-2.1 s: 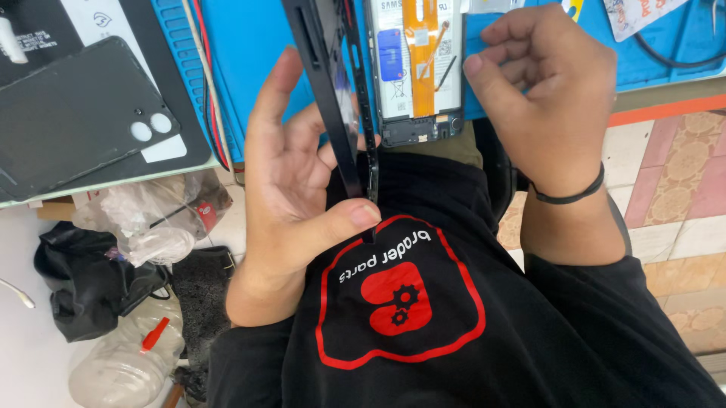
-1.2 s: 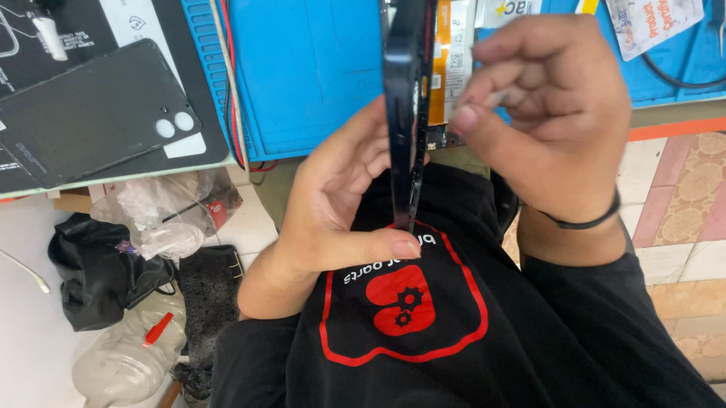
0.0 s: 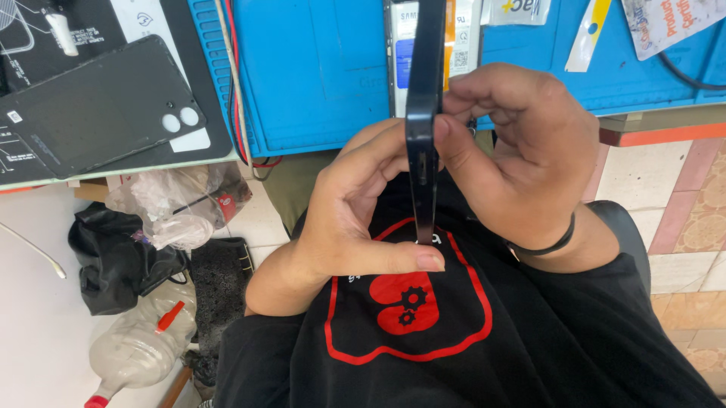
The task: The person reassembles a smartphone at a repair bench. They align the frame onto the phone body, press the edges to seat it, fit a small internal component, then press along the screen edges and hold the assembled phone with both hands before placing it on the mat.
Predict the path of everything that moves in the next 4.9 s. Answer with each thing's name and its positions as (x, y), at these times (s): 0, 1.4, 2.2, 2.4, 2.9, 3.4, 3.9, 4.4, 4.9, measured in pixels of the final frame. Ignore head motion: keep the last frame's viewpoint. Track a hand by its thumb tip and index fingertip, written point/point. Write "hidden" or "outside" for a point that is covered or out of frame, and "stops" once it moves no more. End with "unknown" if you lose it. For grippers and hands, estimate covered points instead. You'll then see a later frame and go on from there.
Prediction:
dark blue phone frame: (424, 113) (445, 127) (408, 134) (405, 133) (413, 135) (403, 132) (400, 136) (395, 132) (390, 133)
left hand: (432, 267)/(421, 134) (424, 269)/(406, 132) (396, 282)/(390, 147) (393, 278)/(385, 144) (390, 281)/(380, 147) (389, 278)/(377, 144) (377, 281)/(370, 144) (364, 279)/(356, 140) (369, 271)/(345, 133)
right hand: (437, 118)/(469, 79) (421, 132)/(445, 107) (420, 144)/(429, 111) (407, 144)/(418, 111) (400, 149)/(415, 115) (394, 141)/(405, 112) (391, 147)/(404, 119) (384, 137)/(395, 115) (370, 124)/(384, 104)

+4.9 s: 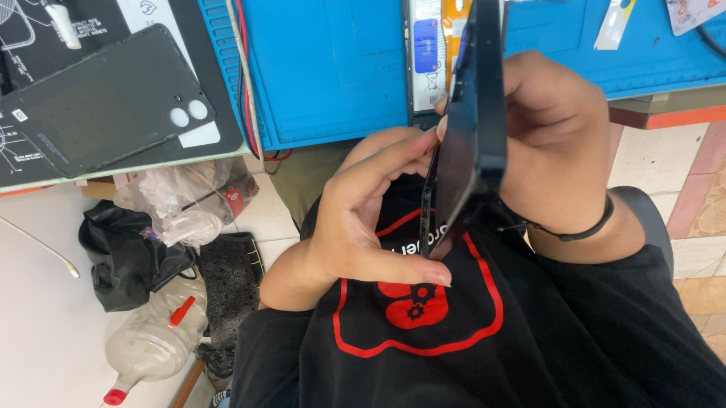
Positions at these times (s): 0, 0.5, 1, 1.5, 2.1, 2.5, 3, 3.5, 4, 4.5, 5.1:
dark blue phone frame: (467, 138) (457, 148) (411, 145) (403, 127) (415, 131) (427, 128) (408, 117) (357, 108) (351, 105) (360, 102) (381, 103)
small side button with orange flex cable: hidden hidden hidden hidden hidden hidden hidden hidden (376, 77) (379, 113) (393, 100)
left hand: (439, 280)/(421, 139) (439, 275)/(417, 137) (426, 282)/(409, 144) (419, 280)/(404, 145) (420, 277)/(408, 147) (416, 271)/(402, 142) (403, 260)/(386, 134) (379, 232)/(367, 108) (376, 224)/(363, 102) (385, 231)/(365, 104) (406, 240)/(380, 115)
right hand: (450, 130)/(466, 109) (440, 128)/(454, 106) (428, 128)/(444, 106) (426, 120)/(435, 91) (430, 140)/(439, 106) (418, 130)/(429, 101) (406, 112)/(415, 78) (390, 109)/(387, 83) (396, 95)/(401, 81) (401, 121)/(400, 102) (399, 104)/(411, 83)

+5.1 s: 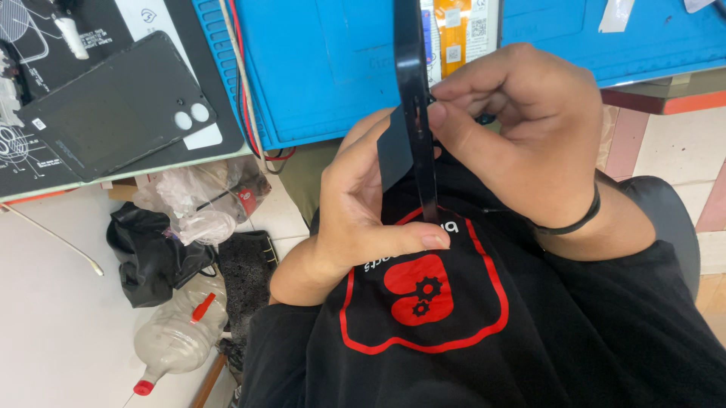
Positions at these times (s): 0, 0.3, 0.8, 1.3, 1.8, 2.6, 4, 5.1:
dark blue phone frame: (415, 108) (415, 123) (405, 156) (406, 168) (409, 176) (404, 176) (414, 161) (428, 108)
small side button with orange flex cable: (429, 104) (429, 110) (430, 120) (421, 126) (420, 130) (417, 126) (419, 115) (410, 113)
left hand: (442, 245)/(414, 120) (461, 251)/(420, 111) (473, 254)/(421, 127) (466, 246)/(412, 132) (470, 251)/(414, 137) (461, 235)/(400, 128) (461, 246)/(415, 121) (447, 247)/(401, 101)
right hand: (434, 108)/(448, 87) (438, 107)/(455, 94) (448, 126)/(474, 111) (432, 128)/(461, 117) (430, 132)/(461, 125) (426, 124)/(454, 116) (432, 117)/(461, 101) (417, 102)/(442, 80)

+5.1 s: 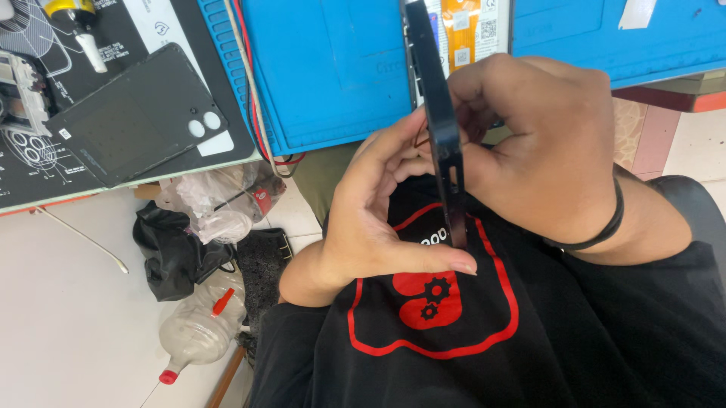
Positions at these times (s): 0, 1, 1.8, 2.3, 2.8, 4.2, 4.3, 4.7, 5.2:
dark blue phone frame: (441, 130) (427, 145) (397, 200) (403, 236) (407, 244) (416, 245) (411, 245) (410, 249) (418, 246)
small side button with orange flex cable: (422, 136) hidden (428, 150) (414, 163) (407, 172) hidden hidden hidden hidden
left hand: (460, 273)/(412, 123) (460, 276)/(418, 132) (477, 266)/(457, 153) (475, 241)/(409, 135) (463, 223)/(407, 143) (470, 229)/(411, 153) (467, 227)/(407, 152) (461, 229)/(406, 154) (468, 229)/(414, 150)
right hand: (429, 124)/(456, 103) (444, 129)/(456, 101) (449, 164)/(468, 141) (428, 171)/(434, 148) (415, 184)/(430, 161) (423, 182)/(437, 162) (420, 179)/(433, 161) (420, 176)/(432, 162) (427, 168)/(439, 158)

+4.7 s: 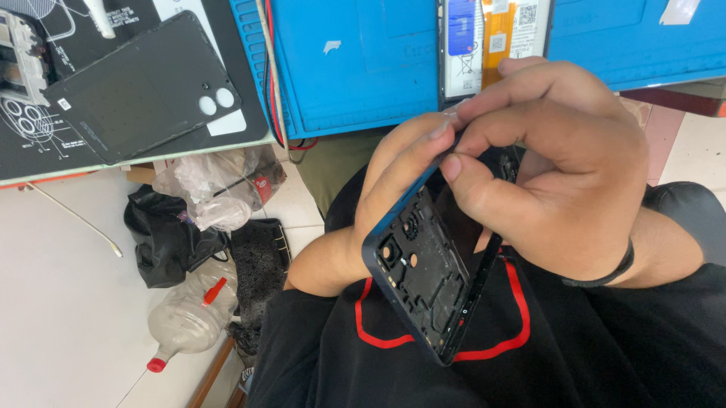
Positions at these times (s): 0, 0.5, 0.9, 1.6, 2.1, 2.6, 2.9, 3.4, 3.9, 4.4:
dark blue phone frame: (438, 240) (446, 238) (433, 233) (424, 223) (420, 212) (421, 185) (422, 178) (434, 184) (428, 168) (392, 127)
small side button with orange flex cable: hidden hidden (440, 160) (439, 146) (435, 142) (441, 135) (443, 129) (452, 127) (469, 119) (517, 53)
left hand: (490, 222)/(443, 133) (499, 222)/(452, 130) (492, 232)/(432, 122) (488, 262)/(427, 125) (493, 261)/(430, 117) (496, 266)/(425, 115) (497, 265)/(430, 107) (496, 265)/(440, 106) (491, 267)/(433, 103) (454, 270)/(454, 52)
right hand: (454, 160)/(470, 145) (462, 152)/(478, 141) (455, 166)/(471, 150) (460, 152)/(478, 134) (453, 150)/(473, 136) (460, 144)/(481, 133) (469, 137)/(488, 120) (468, 138)/(490, 124) (485, 134)/(499, 112) (533, 76)/(553, 52)

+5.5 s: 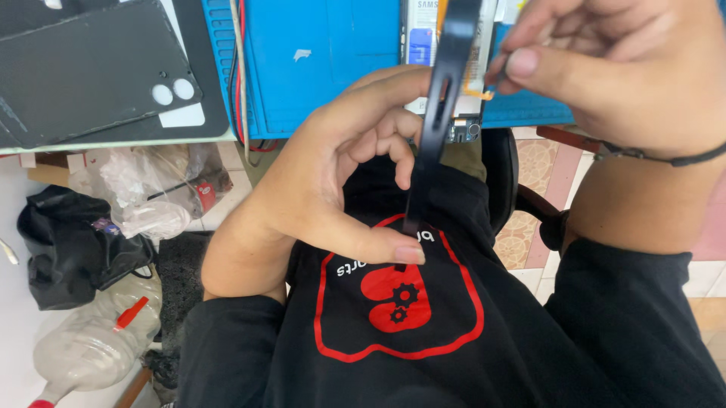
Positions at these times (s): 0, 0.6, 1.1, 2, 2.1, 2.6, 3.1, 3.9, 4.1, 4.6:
dark blue phone frame: (440, 108) (429, 115) (433, 107) (423, 100) (421, 99) (413, 92) (413, 82) (406, 76) stops
small side button with orange flex cable: (490, 77) (462, 59) (428, 73) (414, 77) (412, 77) (407, 74) (403, 72) (396, 71) (393, 71) hidden
left hand: (403, 250)/(434, 76) (412, 211)/(439, 63) (414, 210)/(424, 56) (397, 208)/(411, 48) (397, 206)/(410, 47) (389, 203)/(404, 41) (384, 196)/(403, 43) (377, 195)/(390, 42) stops
right hand: (519, 59)/(526, 46) (490, 60)/(500, 28) (482, 77)/(491, 45) (467, 85)/(470, 57) (466, 87)/(469, 59) (455, 89)/(456, 61) (448, 83)/(446, 54) (431, 81)/(425, 52) (426, 80)/(420, 51) (423, 87)/(422, 53)

